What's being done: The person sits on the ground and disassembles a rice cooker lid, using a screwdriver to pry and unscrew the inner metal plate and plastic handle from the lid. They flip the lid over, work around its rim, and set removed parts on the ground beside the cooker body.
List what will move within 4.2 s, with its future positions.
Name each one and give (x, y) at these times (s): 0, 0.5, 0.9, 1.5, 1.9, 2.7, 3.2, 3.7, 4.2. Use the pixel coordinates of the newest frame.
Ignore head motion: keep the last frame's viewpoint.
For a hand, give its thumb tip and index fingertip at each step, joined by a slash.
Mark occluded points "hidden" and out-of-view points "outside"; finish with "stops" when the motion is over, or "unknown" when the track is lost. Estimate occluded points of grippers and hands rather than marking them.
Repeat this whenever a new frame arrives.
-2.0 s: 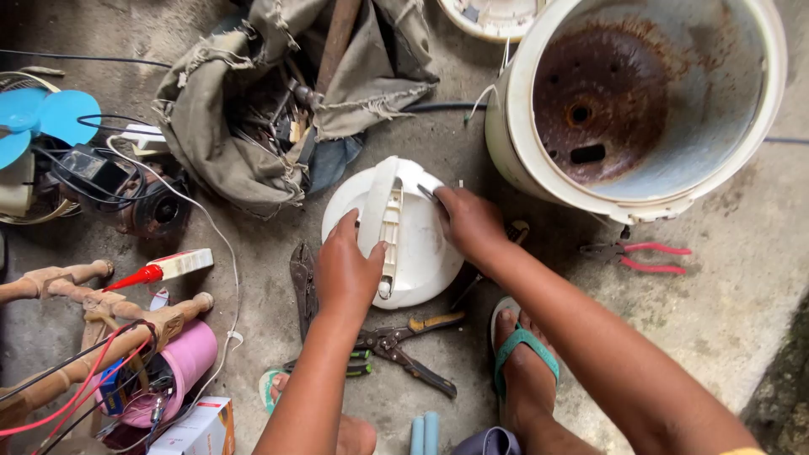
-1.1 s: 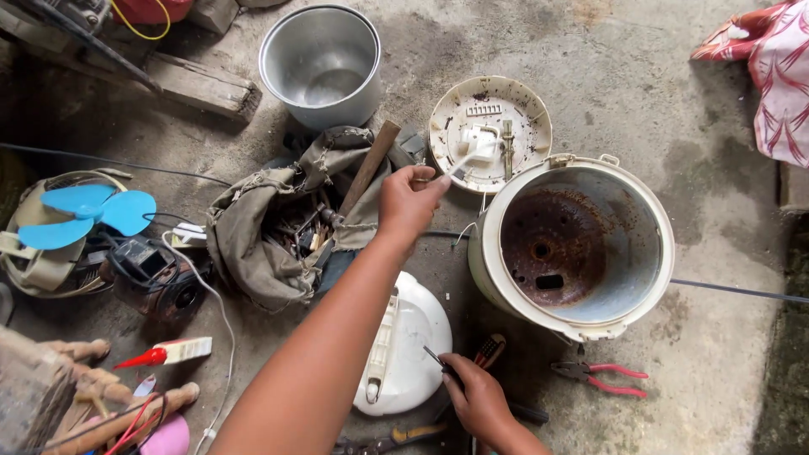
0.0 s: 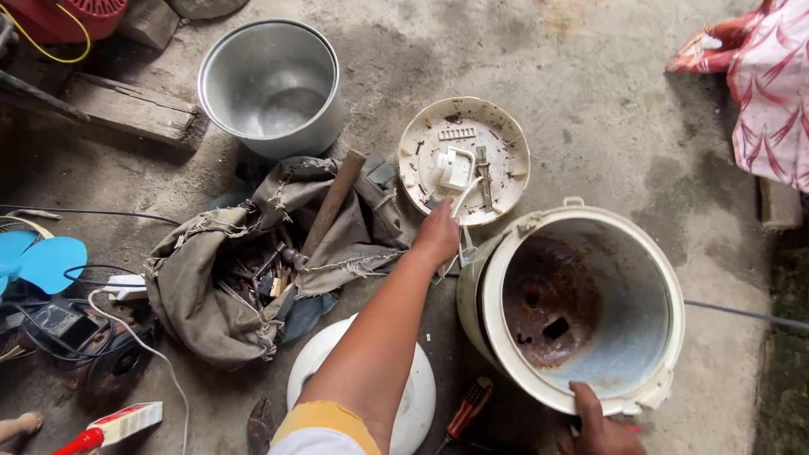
round white rice cooker lid: (392, 385) (392, 385) (365, 387) (374, 361) (389, 350) (386, 348) (387, 347) (392, 345) (390, 355)
long white plastic handle cover: (465, 195) (451, 188) (449, 204) stops
black-handled screwdriver: (570, 408) (577, 422) outside outside outside (446, 437) outside outside outside
left hand: (455, 218)/(449, 199) (449, 201)/(436, 183) (360, 364)/(355, 348) (368, 379)/(363, 373) (371, 372)/(373, 360) (371, 389)/(365, 373) (372, 419)/(364, 401) (377, 417)/(370, 385) (371, 400)/(368, 386)
right hand: (558, 418)/(578, 383) (560, 416)/(598, 368) outside/(522, 433) outside/(443, 440) outside/(439, 434) (450, 448)/(460, 428) outside (453, 437)/(456, 405) (430, 436)/(454, 375)

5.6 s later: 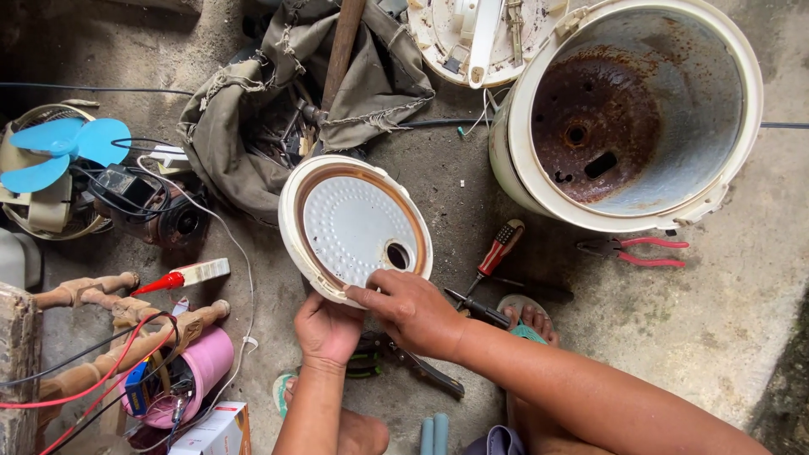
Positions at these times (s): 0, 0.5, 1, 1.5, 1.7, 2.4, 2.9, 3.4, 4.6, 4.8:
round white rice cooker lid: (356, 230) (388, 219) (377, 208) (389, 211) (398, 220) (405, 228) (405, 215) (419, 205) stops
red-handled screwdriver: (497, 253) (497, 253) (497, 253) (500, 255) (501, 256) (505, 259) (531, 260) (548, 248) (405, 255) (401, 256)
left hand: (324, 288)/(337, 266) (344, 280)/(360, 260) (334, 253)/(346, 231) (404, 209)/(404, 197) (418, 213)/(415, 208) (413, 235)/(406, 222) (402, 222)/(406, 212) (411, 235)/(408, 226) (417, 248)/(409, 224) (418, 247)/(411, 224)
right hand: (379, 314)/(346, 290) (385, 323)/(351, 296) (403, 295)/(379, 254) (465, 229)/(459, 188) (467, 230)/(461, 197) (526, 253)/(513, 238) (548, 275)/(554, 248) (567, 252)/(580, 233) (433, 264)/(431, 239) (430, 266)/(424, 244)

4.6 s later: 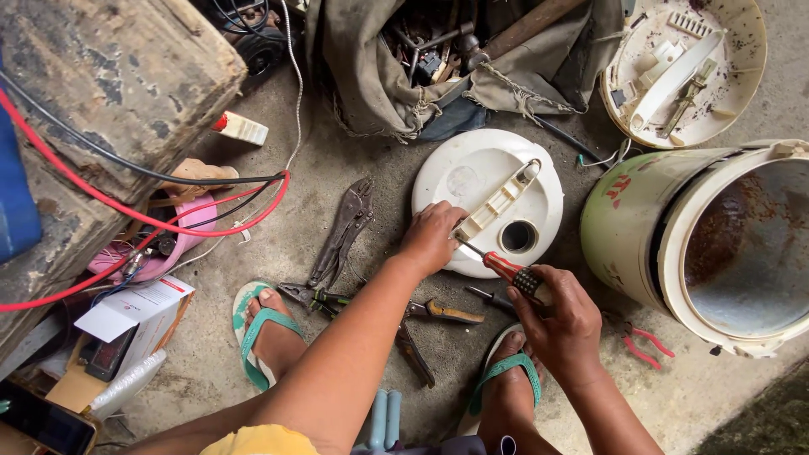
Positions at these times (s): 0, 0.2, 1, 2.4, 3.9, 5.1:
red-handled screwdriver: (506, 269) (500, 267) (484, 270) hidden hidden hidden
left hand: (455, 243)/(464, 216) (456, 242)/(465, 217) (463, 241)/(469, 218) (453, 235)/(471, 214) (464, 242)/(458, 229) (452, 242)/(456, 233)
right hand: (513, 289)/(534, 268) (507, 289)/(524, 268) (496, 293)/(503, 272) (463, 281)/(466, 252) (472, 291)/(458, 268) (488, 276)/(499, 239)

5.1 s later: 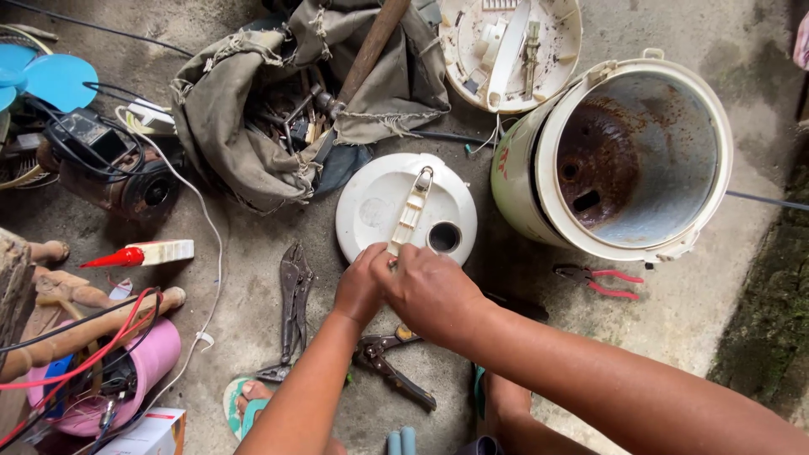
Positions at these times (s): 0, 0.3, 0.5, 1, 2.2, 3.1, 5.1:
round white rice cooker lid: (406, 215) (406, 215) (408, 212) (406, 215) (400, 214) (396, 213) (376, 285)
red-handled screwdriver: hidden hidden hidden hidden (411, 284) (403, 267) hidden
left hand: (393, 268)/(394, 258) (389, 263)/(385, 243) (392, 265)/(387, 247) (388, 263)/(387, 250) (385, 267)/(386, 251) (382, 259)/(382, 258) outside
right hand: (404, 288)/(395, 254) (401, 289)/(395, 261) (391, 306)/(378, 294) (401, 298)/(385, 274) (412, 283)/(394, 246) (421, 302)/(400, 273) unknown

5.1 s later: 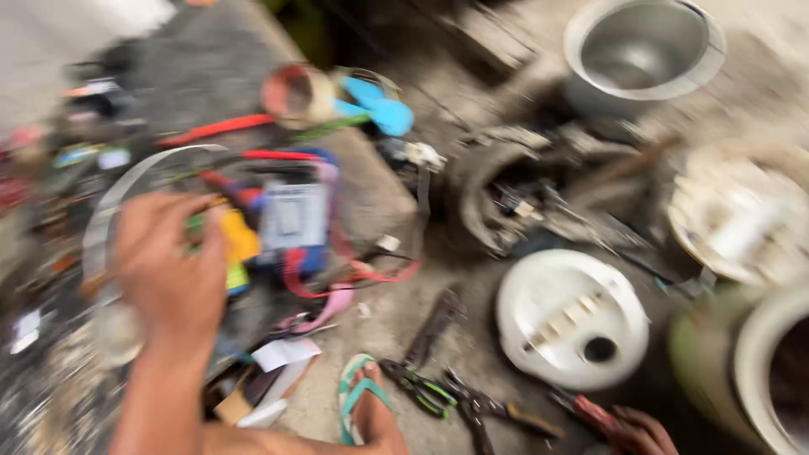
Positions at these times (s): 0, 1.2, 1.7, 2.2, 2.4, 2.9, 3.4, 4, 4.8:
round white rice cooker lid: (571, 318) (554, 302) (554, 304) (556, 304) (554, 304) (542, 303) (543, 307) (539, 306) (544, 300)
red-handled screwdriver: hidden (561, 428) (559, 431) (573, 381) (568, 375) (552, 365) (551, 366) (582, 338) (551, 365)
left hand: (224, 225)/(218, 218) (578, 286)/(581, 274) (528, 331)/(530, 296) (515, 332)/(534, 291) (508, 333)/(528, 292) (526, 305)/(507, 305) (526, 309)/(509, 306) (526, 309)/(510, 309) (530, 304)/(514, 306)

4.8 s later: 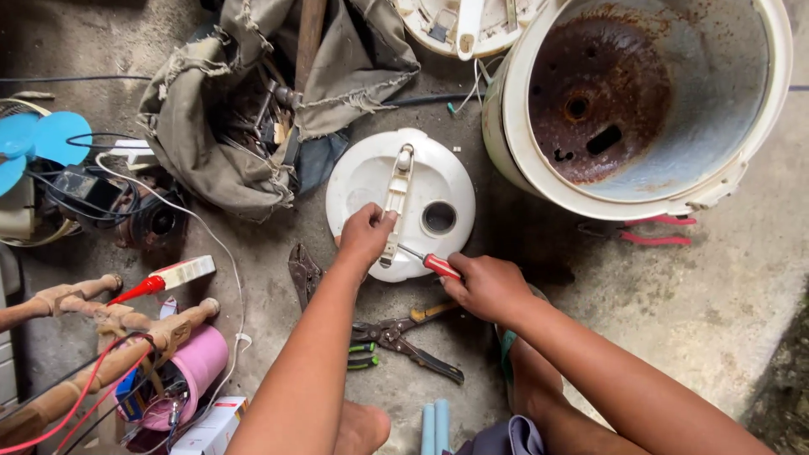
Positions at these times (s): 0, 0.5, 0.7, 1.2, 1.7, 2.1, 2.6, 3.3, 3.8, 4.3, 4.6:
round white rice cooker lid: (401, 205) (402, 206) (402, 203) (392, 220) (384, 218) (386, 217) (396, 211) (391, 215) stops
red-handled screwdriver: (440, 265) (466, 277) (509, 262) (482, 222) (487, 248) (481, 243) (454, 243) (447, 240) (452, 242) (454, 243) (457, 247)
left hand: (396, 215)/(387, 227) (394, 203)/(385, 220) (378, 186)/(385, 205) (376, 220)/(393, 222) (397, 226)/(407, 227) (423, 221)/(401, 194) (414, 201)/(412, 189) (427, 214)/(412, 190) (398, 231)/(387, 216) (394, 230)/(388, 215) (344, 232)/(341, 221)
right hand: (446, 284)/(453, 275) (467, 297)/(468, 278) (502, 287)/(501, 266) (462, 236)/(474, 229) (478, 260)/(488, 236) (479, 258)/(476, 222) (463, 263)/(457, 233) (471, 261)/(457, 230) (475, 263)/(462, 232) (467, 262)/(463, 235) (464, 264)/(462, 237)

